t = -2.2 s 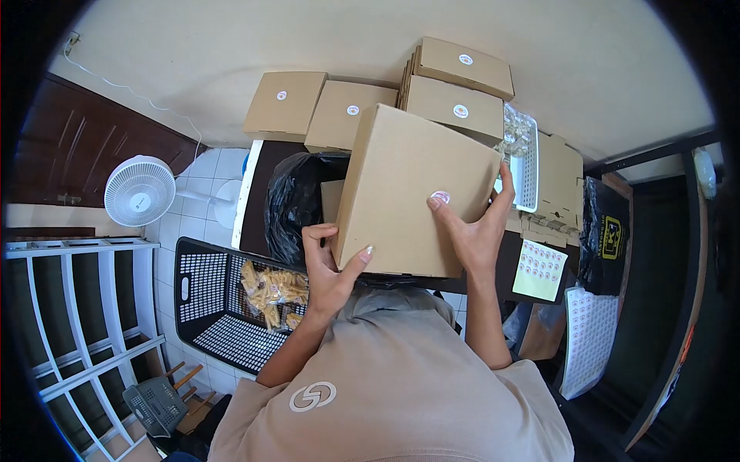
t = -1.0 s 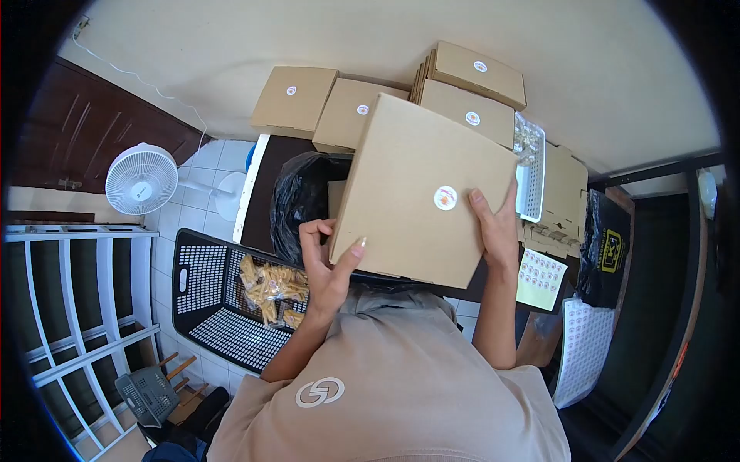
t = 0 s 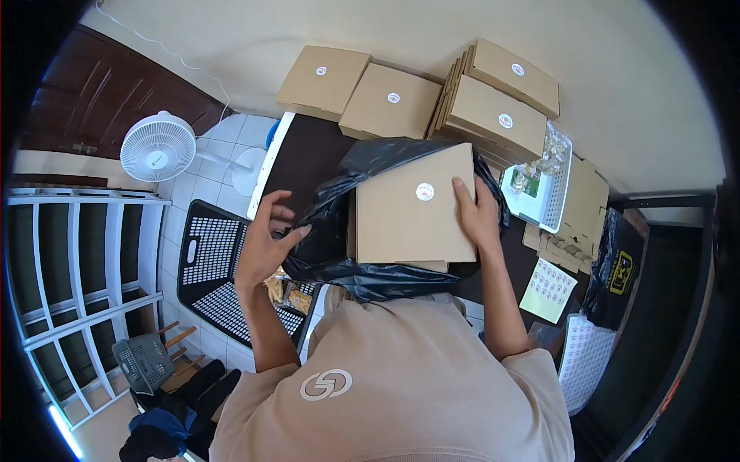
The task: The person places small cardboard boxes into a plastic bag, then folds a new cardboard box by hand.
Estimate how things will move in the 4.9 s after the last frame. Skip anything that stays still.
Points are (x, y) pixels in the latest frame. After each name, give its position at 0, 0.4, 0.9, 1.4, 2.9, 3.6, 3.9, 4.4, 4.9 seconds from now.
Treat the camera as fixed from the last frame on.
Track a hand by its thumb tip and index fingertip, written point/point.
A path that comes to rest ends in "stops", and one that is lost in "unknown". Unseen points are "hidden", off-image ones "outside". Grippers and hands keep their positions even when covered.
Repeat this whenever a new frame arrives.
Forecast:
black plastic bag: (341, 225) (338, 231) (341, 212) (427, 226) (455, 226) (428, 223) (426, 231) (426, 220) (420, 218)
round white sticker: hidden hidden hidden hidden hidden (431, 118) (439, 130) (447, 158) (440, 185)
left hand: (305, 233)/(291, 198) (307, 235)/(300, 239) (294, 171)/(302, 154) (260, 186)/(242, 152) (403, 265)/(407, 249) (409, 257)/(407, 247) (414, 229)/(413, 221) (414, 212)/(412, 205) (412, 206)/(412, 199)
right hand: (459, 182)/(468, 171) (466, 281)/(473, 288) (493, 235)/(497, 223) (575, 233)/(572, 230) (562, 300)/(562, 303) (472, 173)/(458, 127) (453, 185)/(458, 138) (449, 208)/(461, 166) (453, 219)/(452, 187)

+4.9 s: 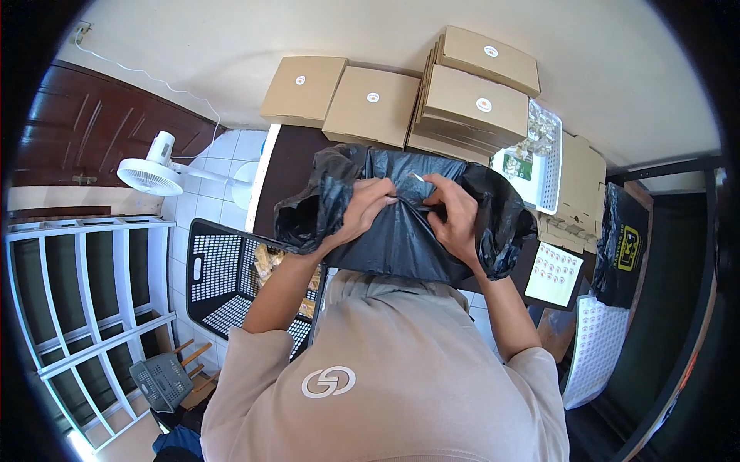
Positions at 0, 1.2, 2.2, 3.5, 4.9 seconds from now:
round white sticker: (417, 178) (433, 160) (427, 172) (407, 190) (408, 192)
left hand: (393, 203)/(392, 196) (378, 189)/(388, 185) (393, 195)/(385, 194) (391, 190)/(368, 198) (399, 219)/(401, 190)
right hand: (436, 211)/(429, 179) (438, 192)/(446, 164) (433, 199)/(440, 174) (409, 184)/(415, 182) (411, 188)/(431, 182)

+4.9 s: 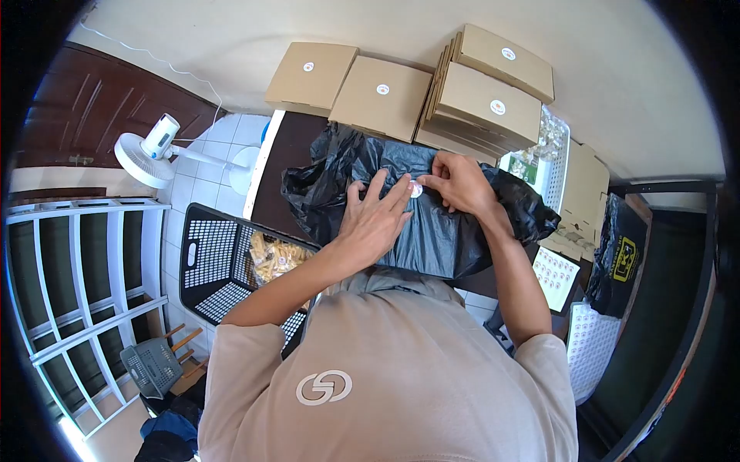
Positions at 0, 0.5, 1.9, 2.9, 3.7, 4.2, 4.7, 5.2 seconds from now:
black plastic bag: (416, 206) (423, 213) (410, 208) (262, 175) stops
round white sticker: (414, 188) (420, 196) (414, 191) (245, 158) stops
left hand: (406, 216)/(410, 187) (412, 221)/(418, 190) (312, 199)/(320, 196) (193, 212)/(198, 214) (192, 226)/(195, 222) (476, 248)/(481, 250) (625, 290)/(615, 289) (626, 292)/(618, 292)
right hand: (420, 186)/(440, 181) (424, 181)/(441, 186) (500, 215)/(498, 205) (286, 188)/(283, 187) (544, 249)/(542, 262) (604, 302)/(605, 300) (618, 299)/(620, 302) (621, 305)/(621, 301)

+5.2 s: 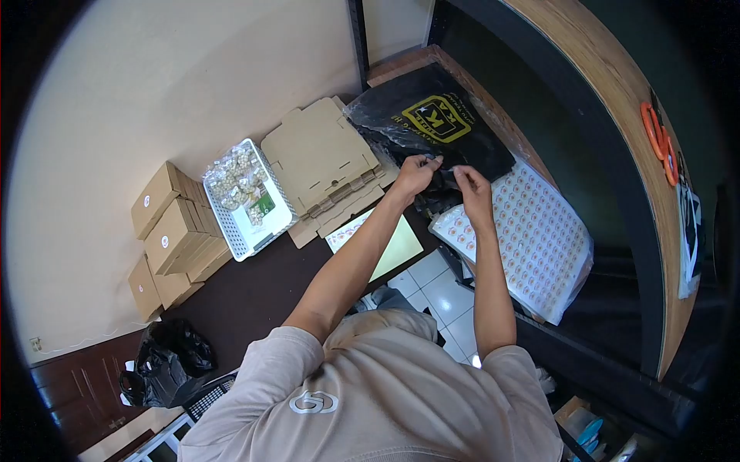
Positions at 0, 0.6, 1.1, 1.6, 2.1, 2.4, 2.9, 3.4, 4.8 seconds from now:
black plastic bag: (439, 179) (378, 172) (331, 216) (346, 229) (356, 265) (351, 266) (320, 283) (272, 382) (296, 449)
left hand: (441, 159)/(439, 168) (319, 163)/(328, 169) (305, 194)/(313, 217) (234, 281)/(237, 303) (279, 344)/(272, 345) (291, 290)/(291, 281) (312, 315)/(302, 323) (242, 387)/(244, 379) (243, 446)/(247, 445)
right hand: (454, 175)/(452, 171) (464, 139)/(471, 135) (338, 232)/(333, 215) (446, 181)/(448, 167) (475, 262)/(484, 258) (441, 255)/(450, 239) (301, 312)/(308, 312) (303, 368)/(299, 364) (359, 434)/(344, 435)

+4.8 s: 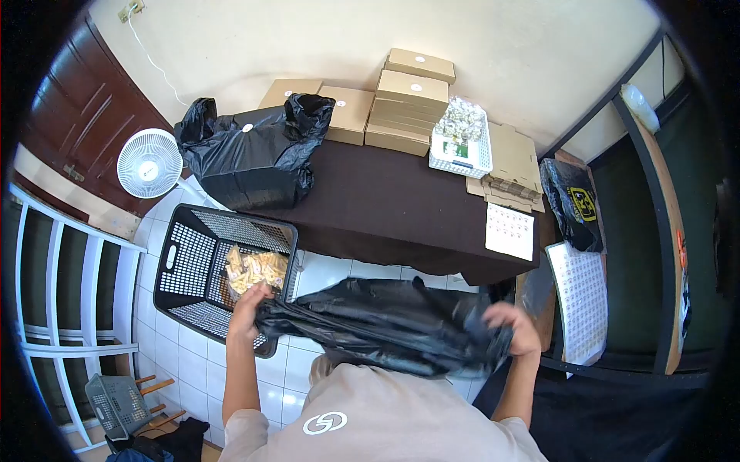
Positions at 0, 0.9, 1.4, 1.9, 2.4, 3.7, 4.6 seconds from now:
black plastic bag: (382, 323) (410, 325) (392, 323) (403, 280) (439, 178) (412, 172) (417, 162)
left hand: (264, 287)/(268, 290) (279, 327)/(283, 300) (296, 310)/(279, 267) (333, 283)/(320, 257) (318, 167)/(310, 152) (383, 201)/(380, 182) (423, 195)/(425, 191)
right hand: (497, 324)/(487, 316) (527, 308)/(518, 297) (476, 336)/(477, 312) (475, 287)/(476, 275) (520, 216)/(528, 209) (425, 200)/(426, 185) (448, 205)/(451, 201)

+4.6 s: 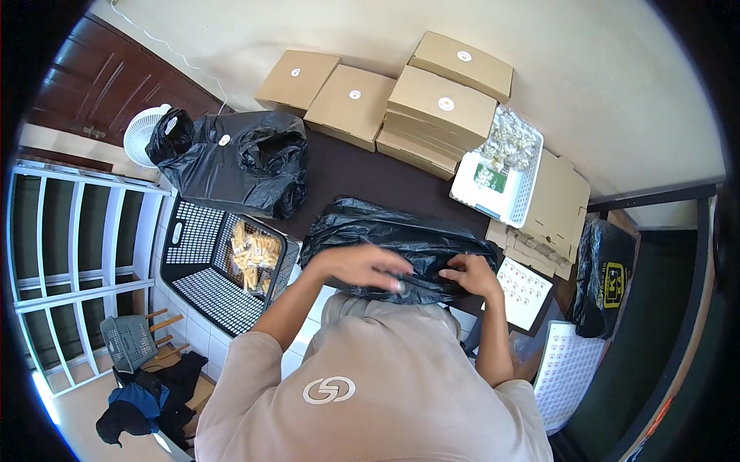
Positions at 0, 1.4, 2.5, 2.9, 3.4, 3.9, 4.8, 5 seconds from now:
black plastic bag: (399, 248) (410, 247) (396, 246) (398, 245) (402, 229) (404, 233) (402, 244) (402, 244)
small cardboard box: (462, 62) (482, 72) (393, 224) (368, 236) (366, 240) (367, 239) (369, 255) (369, 255)
small cardboard box: (443, 106) (443, 106) (443, 106) (443, 106) (443, 106) (443, 106) (462, 110) (460, 148)
left hand: (396, 288)/(409, 272) (383, 158)/(378, 167) (344, 294)/(348, 270) (353, 252)/(351, 233) (351, 175)/(350, 168) (330, 241)/(319, 209) (309, 218)/(296, 206) (328, 217)/(309, 202)
right hand: (444, 273)/(454, 262) (530, 92)/(526, 97) (429, 202)/(423, 202) (394, 211)/(399, 198) (387, 215)/(386, 204) (385, 235)/(388, 206) (496, 126)/(499, 133) (511, 170)/(511, 160)

